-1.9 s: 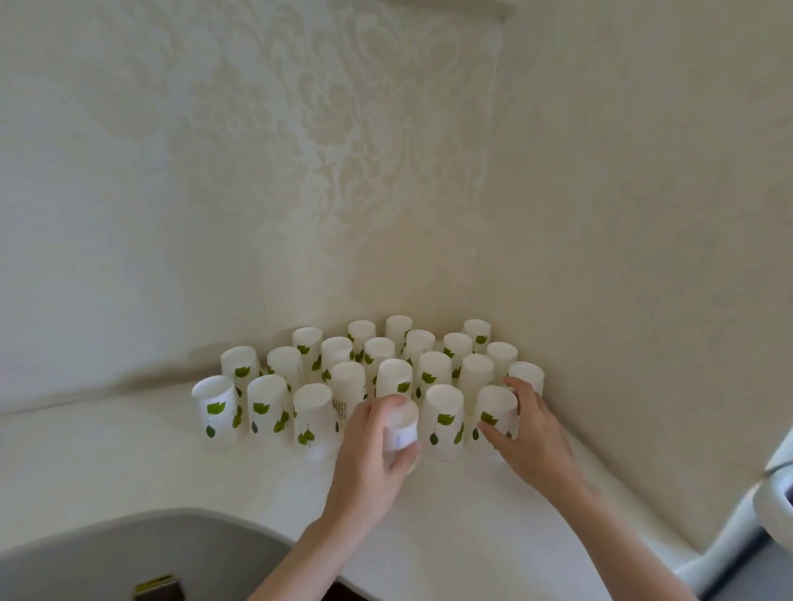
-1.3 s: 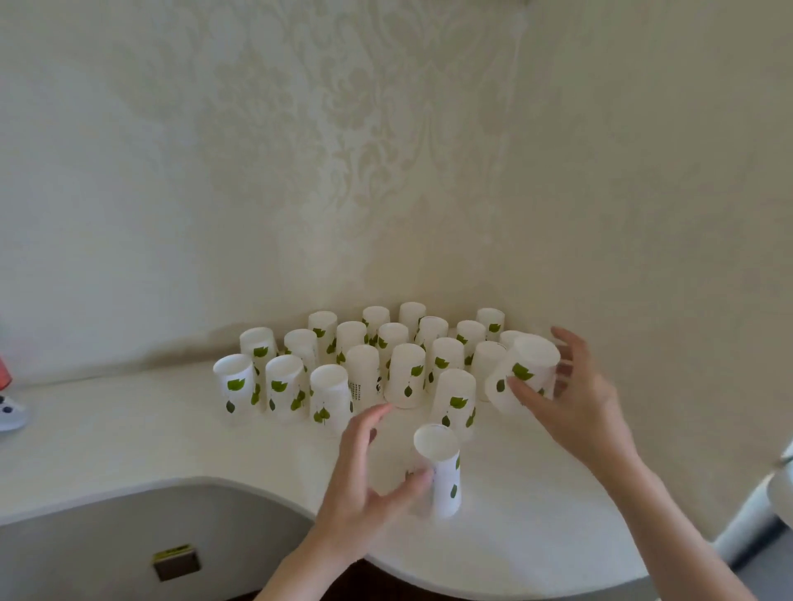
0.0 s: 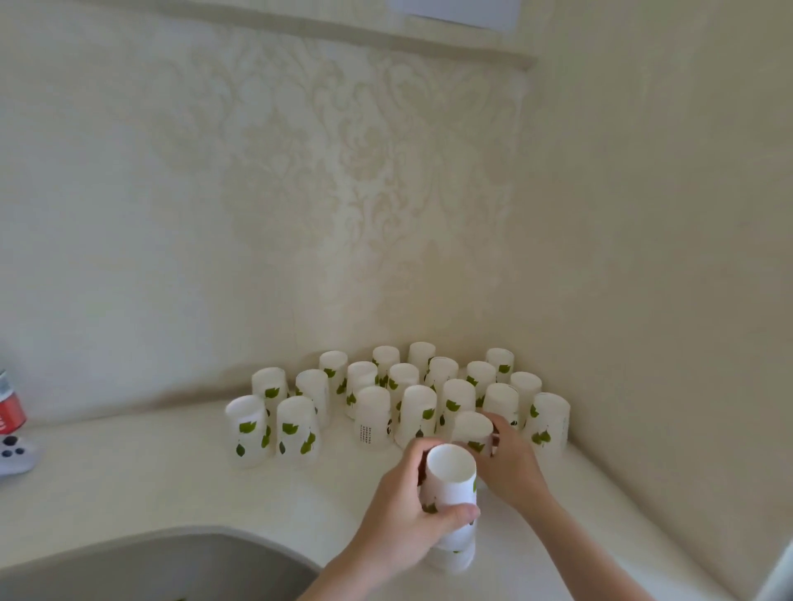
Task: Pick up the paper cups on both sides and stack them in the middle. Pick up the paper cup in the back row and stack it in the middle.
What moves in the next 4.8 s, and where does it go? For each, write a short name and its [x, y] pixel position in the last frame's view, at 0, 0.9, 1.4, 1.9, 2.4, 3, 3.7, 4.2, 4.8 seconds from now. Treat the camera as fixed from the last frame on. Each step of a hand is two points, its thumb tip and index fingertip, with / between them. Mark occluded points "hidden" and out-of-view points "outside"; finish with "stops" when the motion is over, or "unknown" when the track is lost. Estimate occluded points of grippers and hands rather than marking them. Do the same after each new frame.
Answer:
white leaf-print paper cup: [471, 437] [446, 498] [444, 490] hidden hidden hidden hidden hidden hidden
white leaf-print paper cup: [297, 429] [301, 419] [445, 423] [438, 477] [438, 477] hidden hidden hidden hidden
white leaf-print paper cup: [546, 424] [546, 424] [546, 424] [541, 416] [452, 405] [446, 458] hidden hidden hidden
white leaf-print paper cup: [249, 429] [249, 429] [249, 429] [249, 429] [249, 425] [391, 360] [437, 461] [435, 469] [435, 469]
white panda-print paper cup: [501, 403] [501, 403] [501, 403] [501, 403] [501, 403] [501, 403] [501, 403] [505, 408] [459, 395]
white panda-print paper cup: [372, 416] [372, 416] [372, 416] [372, 416] [372, 416] [372, 416] [372, 416] [371, 413] [382, 333]
left hand: [479, 512]/[455, 451] [328, 425]/[287, 397] [464, 429]/[443, 378] [388, 433]/[360, 386] [274, 427]/[226, 404] [413, 372]/[388, 334] [465, 475]/[443, 419] [388, 426]/[350, 392] [397, 333]/[365, 302]
right hand: [456, 442]/[473, 415] [426, 505]/[444, 450] [519, 470]/[511, 418] [533, 408]/[551, 385] [441, 403]/[453, 350] [417, 486]/[439, 424] [503, 422]/[532, 395] [489, 427]/[517, 405] [443, 406]/[456, 377]

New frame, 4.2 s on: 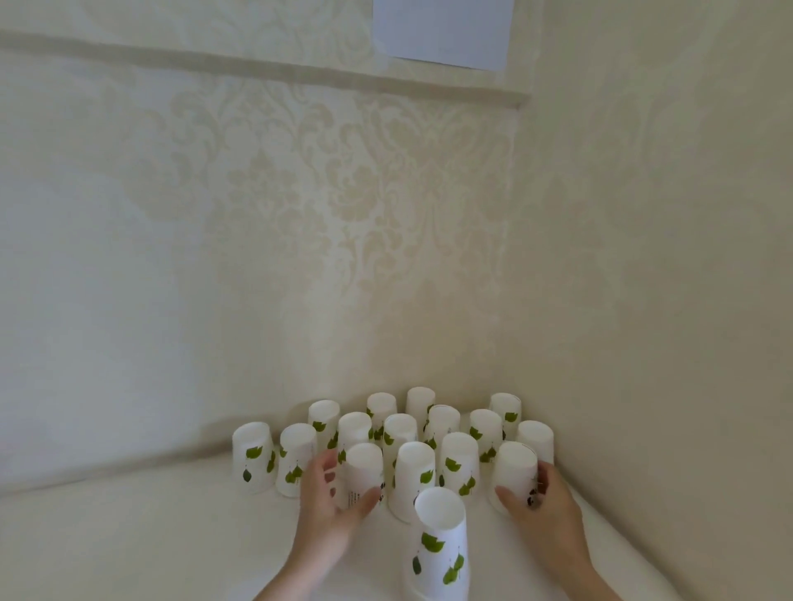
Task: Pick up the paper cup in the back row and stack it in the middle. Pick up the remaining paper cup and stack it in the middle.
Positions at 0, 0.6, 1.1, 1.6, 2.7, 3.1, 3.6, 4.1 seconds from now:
white panda-print paper cup: [513, 477] [450, 471] [441, 568] hidden hidden hidden hidden hidden
white panda-print paper cup: [363, 477] [369, 393] [440, 470] [441, 540] [441, 540] hidden hidden hidden
white leaf-print paper cup: [296, 459] [296, 459] [296, 459] [296, 459] [444, 501] [437, 555] hidden hidden
plain white paper cup: [537, 445] [537, 445] [537, 445] [530, 450] [522, 403] [444, 474] [439, 524] [439, 524]
white leaf-print paper cup: [254, 456] [254, 456] [254, 456] [254, 456] [254, 456] [254, 456] [254, 456] [264, 437]
left hand: [382, 493]/[340, 451] [385, 395]/[349, 358] [462, 491]/[434, 439] [380, 476]/[361, 446] [466, 502]/[444, 436] [403, 539]/[376, 465] [271, 443]/[216, 412] [281, 432]/[254, 415]
right hand: [497, 490]/[527, 462] [440, 482]/[455, 442] [431, 593]/[444, 516] [532, 464]/[543, 418] [525, 386]/[533, 355] [434, 465]/[436, 415] [465, 453]/[469, 427] [436, 474]/[462, 445]

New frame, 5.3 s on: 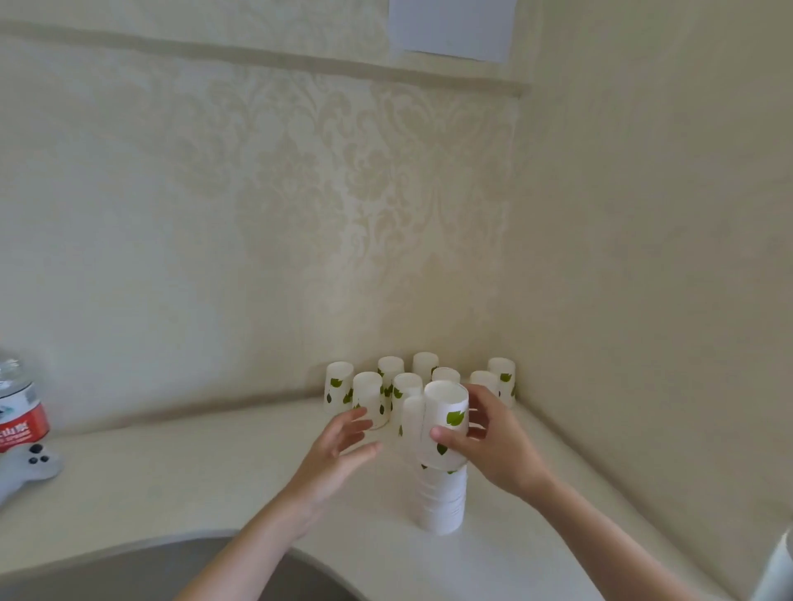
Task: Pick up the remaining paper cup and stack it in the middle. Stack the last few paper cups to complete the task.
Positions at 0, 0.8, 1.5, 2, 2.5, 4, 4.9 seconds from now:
white leaf-print paper cup: [444, 425] [445, 454] [445, 454] hidden hidden hidden hidden
white leaf-print paper cup: [338, 387] [343, 376] [441, 375] [441, 456] hidden hidden hidden
white leaf-print paper cup: [483, 385] [480, 392] [526, 346] [448, 400] [443, 446] hidden hidden
white leaf-print paper cup: [368, 398] [368, 398] [368, 398] [368, 398] [369, 388] [439, 424] hidden
white leaf-print paper cup: [502, 379] [502, 379] [502, 379] [502, 379] [502, 379] [488, 332] [439, 435]
left hand: [386, 445]/[373, 409] [356, 377]/[350, 365] [453, 380]/[428, 323] [411, 462]/[397, 394] [380, 394]/[362, 363] [461, 440]/[438, 375] [395, 377]/[398, 349]
right hand: [430, 432]/[445, 393] [460, 401]/[491, 377] [521, 341]/[531, 336] [439, 409]/[451, 376] [495, 391]/[500, 371] [499, 309]/[503, 288] [455, 378]/[455, 350]

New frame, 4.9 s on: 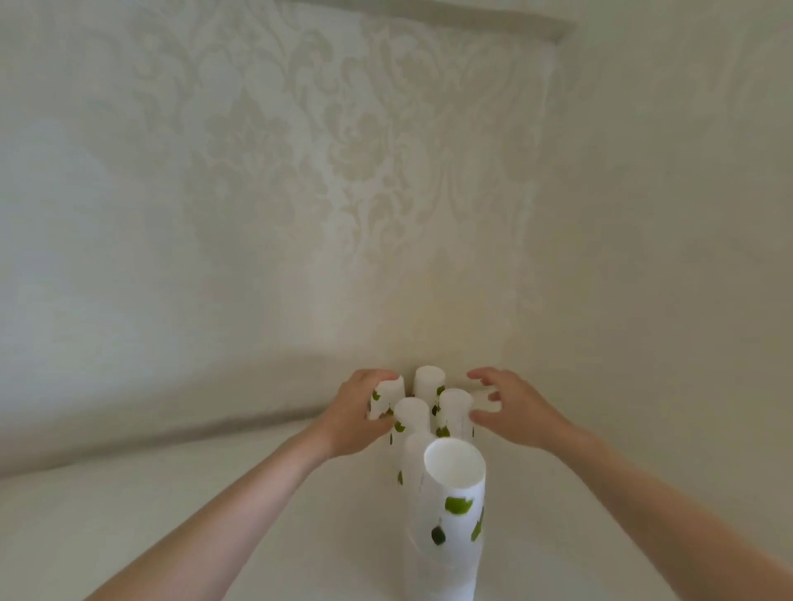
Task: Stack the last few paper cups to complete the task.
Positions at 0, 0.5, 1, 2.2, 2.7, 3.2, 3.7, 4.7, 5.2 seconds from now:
white leaf-print paper cup: [388, 395] [386, 407] [421, 332] hidden hidden hidden hidden hidden hidden
white leaf-print paper cup: [455, 414] [456, 422] [562, 352] [452, 494] [452, 494] [452, 494] [452, 494] hidden hidden
white leaf-print paper cup: [414, 461] [414, 461] [414, 461] [413, 462] [344, 462] [309, 452] [455, 408] hidden hidden
white leaf-print paper cup: [410, 420] [410, 420] [410, 420] [410, 420] [410, 420] [464, 389] [547, 339] [446, 485] [446, 485]
left hand: [393, 412]/[397, 373] [387, 406]/[405, 384] [421, 329]/[415, 257] [418, 489]/[433, 435] [353, 478]/[364, 407] [310, 484]/[301, 413] [464, 427]/[446, 353] [414, 386]/[406, 354] [434, 382]/[417, 355]
right hand: [469, 413]/[468, 374] [443, 427]/[439, 387] [555, 349]/[567, 309] [490, 408]/[463, 390] [412, 425]/[419, 381] [469, 450]/[466, 409] [556, 318]/[557, 270] [502, 403]/[499, 397] [502, 449]/[497, 439]

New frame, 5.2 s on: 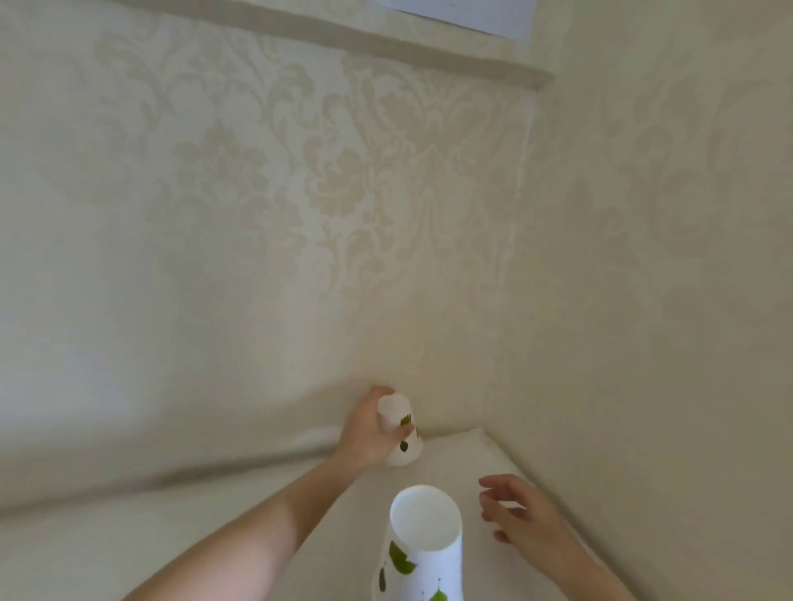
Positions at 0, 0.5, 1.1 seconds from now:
white leaf-print paper cup: [399, 430] [419, 482] [418, 566]
left hand: [412, 427]/[394, 396] [434, 473]/[421, 382] outside/[414, 524]
right hand: [483, 503]/[478, 491] [477, 487]/[469, 467] outside/[425, 585]

